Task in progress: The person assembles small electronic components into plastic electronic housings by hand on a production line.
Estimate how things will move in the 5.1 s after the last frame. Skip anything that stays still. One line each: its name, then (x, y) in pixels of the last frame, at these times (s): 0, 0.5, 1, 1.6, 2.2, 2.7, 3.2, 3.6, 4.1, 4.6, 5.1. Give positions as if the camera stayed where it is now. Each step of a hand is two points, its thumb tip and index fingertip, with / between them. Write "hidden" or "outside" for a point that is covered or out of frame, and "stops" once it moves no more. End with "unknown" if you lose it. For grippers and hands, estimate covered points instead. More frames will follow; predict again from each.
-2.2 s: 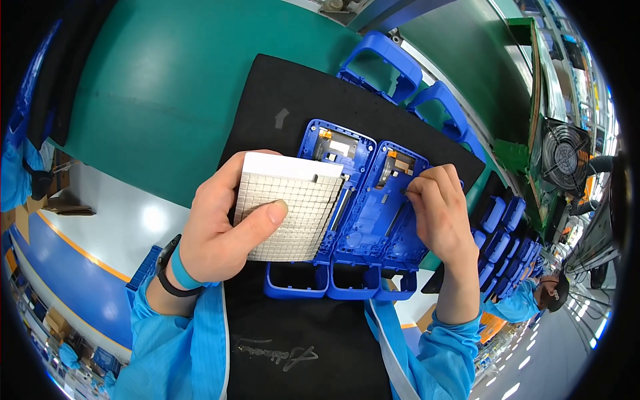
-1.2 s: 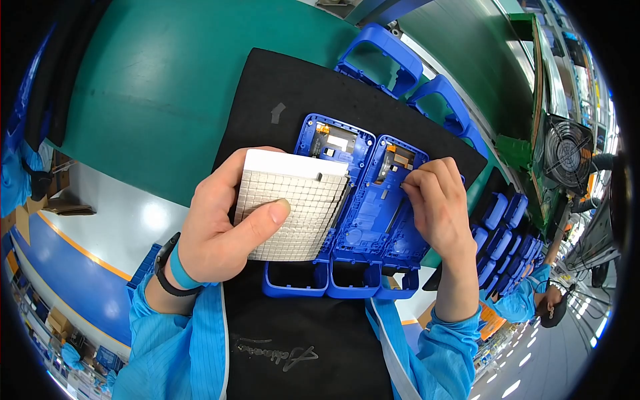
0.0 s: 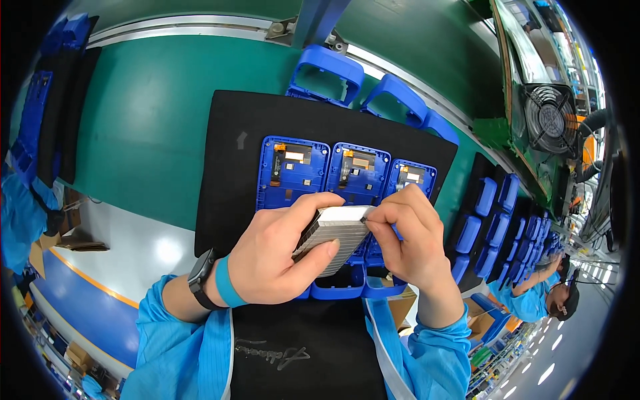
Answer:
stack of silver adhesive pad sheets: (333, 238) (279, 209) (257, 209) (261, 210) (264, 211) (262, 213) (265, 212) (267, 214) (235, 221) (204, 273) (246, 344)
black foam tray with three blue housings: (337, 185) (337, 185) (337, 185) (337, 185) (337, 185) (337, 185) (337, 185) (337, 185) (337, 185) (320, 197) (406, 227)
left hand: (333, 247)/(340, 203) (272, 205)/(274, 164) (246, 206)/(244, 165) (252, 207)/(247, 165) (255, 209)/(254, 167) (252, 212)/(250, 169) (254, 210)/(253, 168) (258, 214)/(257, 170) (213, 216)/(215, 179) (183, 259)/(195, 205) (223, 342)/(259, 237)
right hand: (373, 219)/(375, 217) (423, 197)/(426, 194) (422, 187)/(423, 182) (419, 186)/(420, 181) (418, 187)/(421, 181) (425, 199)/(427, 194) (426, 200)/(427, 195) (427, 201)/(429, 193) (447, 200)/(450, 191) (410, 243)/(407, 228) (460, 283)/(469, 261)

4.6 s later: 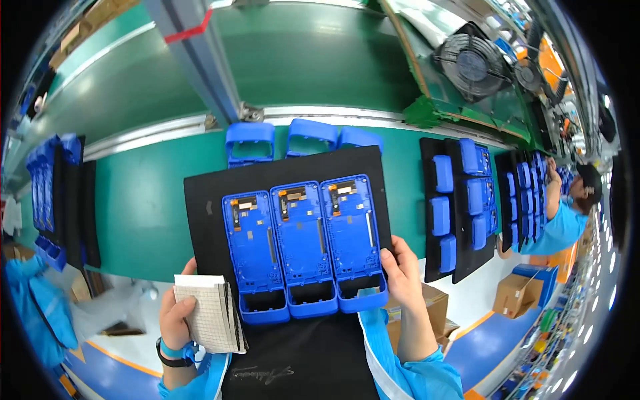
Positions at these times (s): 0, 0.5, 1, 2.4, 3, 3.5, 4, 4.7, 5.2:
stack of silver adhesive pad sheets: (210, 313) (226, 344) (483, 183) (266, 252) (254, 256) (183, 259) (192, 264) (197, 266) (199, 266)
black foam tray with three blue housings: (295, 237) (392, 252) (499, 235) (498, 198) stops
left hand: (189, 301)/(195, 265) (196, 327)/(218, 264) (485, 160)/(490, 167) (260, 249)/(260, 218) (250, 259)/(249, 229) (171, 258)/(170, 239) (181, 263)/(179, 243) (186, 263)/(186, 244) (188, 263)/(187, 244)
right hand: (383, 249)/(380, 237) (449, 267)/(452, 242) (490, 279)/(494, 272) (313, 221)/(309, 211) (292, 235)/(286, 229) (273, 220)/(269, 218) (259, 225)/(257, 223) (257, 222)/(256, 220) unknown

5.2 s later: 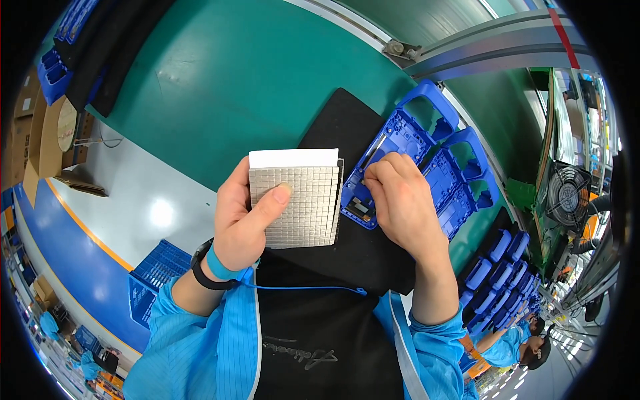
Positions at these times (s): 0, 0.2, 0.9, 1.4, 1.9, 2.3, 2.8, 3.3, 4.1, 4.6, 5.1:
stack of silver adhesive pad sheets: (295, 198) (296, 198) (295, 199) (297, 200) (300, 200) (334, 220) (372, 237) (381, 245) (331, 204) (334, 204) hidden
left hand: (283, 188)/(288, 157) (285, 188)/(290, 158) (284, 189)/(289, 158) (287, 189)/(292, 161) (290, 191)/(294, 162) (328, 212)/(332, 182) (374, 238)/(383, 203) (389, 245)/(395, 210) (327, 194)/(330, 166) (328, 196)/(331, 165) unknown

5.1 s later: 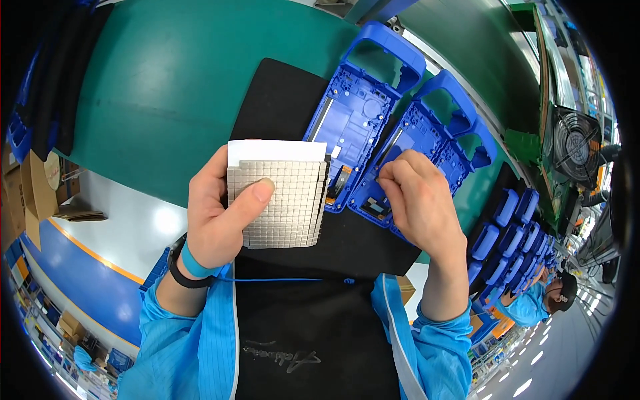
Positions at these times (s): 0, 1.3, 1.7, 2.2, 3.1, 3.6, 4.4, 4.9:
stack of silver adhesive pad sheets: hidden (284, 197) (307, 213) (362, 246) (326, 239) (296, 225) stops
right hand: (389, 182)/(390, 179) (393, 198)/(394, 195) (401, 197)/(404, 191) (380, 235)/(389, 227) (435, 218)/(439, 219) (424, 207)/(426, 205) (424, 210)/(427, 206) (429, 220)/(431, 218)

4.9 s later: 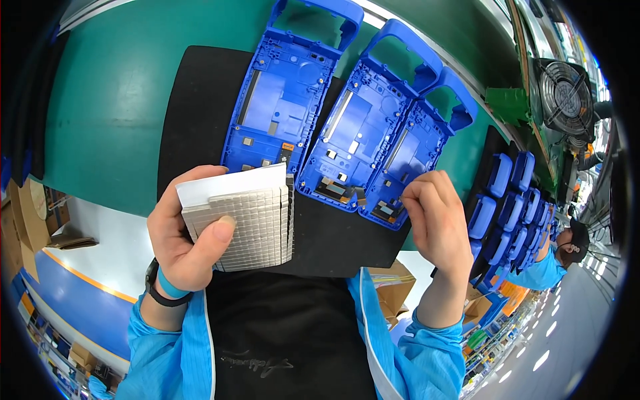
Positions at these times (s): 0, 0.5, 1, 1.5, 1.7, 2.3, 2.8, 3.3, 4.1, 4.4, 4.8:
stack of silver adhesive pad sheets: (240, 218) (240, 218) (236, 225) (224, 222) (232, 230) (178, 208) (198, 194) (154, 186) (192, 257) (262, 291) (289, 303)
black foam tray: (297, 167) (297, 167) (297, 167) (297, 167) (297, 167) (297, 167) (297, 167) (300, 157) (340, 151) (371, 162) (402, 170)
blue plastic housing: (286, 93) (286, 93) (286, 93) (286, 93) (283, 92) (232, 118) (232, 118) (234, 130) (275, 167) (328, 184) (361, 197)
blue plastic housing: (365, 117) (365, 117) (365, 117) (365, 117) (352, 128) (333, 156) (317, 143) (305, 142) (333, 136) (368, 140) (386, 147)
blue plastic housing: (416, 147) (416, 147) (416, 147) (416, 147) (416, 147) (416, 147) (390, 166) (364, 168) (394, 127) (427, 124) (440, 125)
left hand: (225, 227)/(215, 167) (224, 226)/(214, 168) (214, 229)/(210, 184) (197, 204)/(200, 133) (208, 212)/(216, 148) (154, 190)/(166, 136) (174, 165)/(195, 119) (127, 167)/(142, 126) (174, 232)/(212, 208) (275, 280)/(305, 248) (301, 287)/(324, 261)
right hand: (409, 199)/(411, 196) (405, 204)/(405, 201) (416, 199)/(421, 186) (369, 34)/(396, 1) (309, 36)/(338, 14) (316, 45)/(359, 6) (398, 104)/(422, 84) (417, 173)/(445, 163) (391, 245)/(389, 241) (331, 279)/(327, 249) (357, 244)/(347, 230)

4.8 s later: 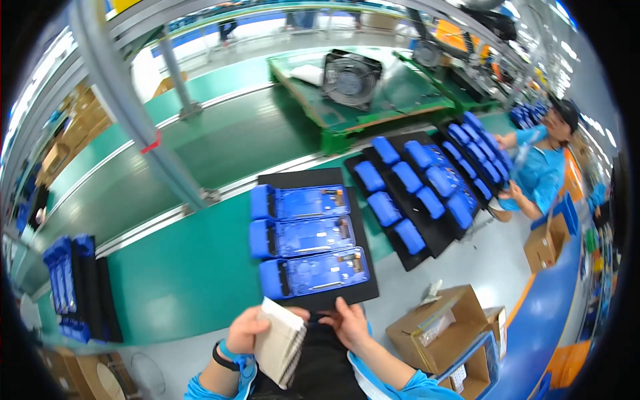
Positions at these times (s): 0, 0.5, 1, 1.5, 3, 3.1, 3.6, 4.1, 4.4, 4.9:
stack of silver adhesive pad sheets: (280, 341) (247, 287) (237, 284) (301, 242) (222, 234) (197, 261) (167, 325) (171, 369) (186, 378) (180, 388)
black foam tray: (315, 240) (322, 244) (329, 256) (411, 197) (449, 174) (449, 174) (449, 174) hidden hidden hidden
blue plastic housing: (314, 273) (342, 273) (337, 288) (420, 240) (469, 203) (469, 203) hidden hidden hidden hidden
blue plastic housing: (303, 237) (317, 241) (308, 261) (378, 204) (452, 180) (452, 180) hidden hidden hidden hidden
blue plastic housing: (301, 202) (298, 210) (287, 226) (356, 160) (436, 156) (436, 156) hidden hidden hidden hidden
left hand: (265, 319)/(294, 313) (229, 271)/(251, 259) (224, 266)/(243, 252) (284, 201)/(314, 193) (195, 221)/(211, 211) (175, 253)/(187, 241) (138, 318)/(151, 309) (149, 373)/(153, 359) (166, 384)/(170, 370) (159, 393)/(164, 380)
right hand: (338, 300)/(328, 298) (365, 291)/(367, 274) (369, 299)/(379, 270) (455, 248)/(466, 217) (493, 219)/(492, 221) (500, 223)/(504, 222) (240, 282)/(234, 270) (109, 282)/(131, 290) (103, 290)/(116, 291) (111, 305)/(120, 305)

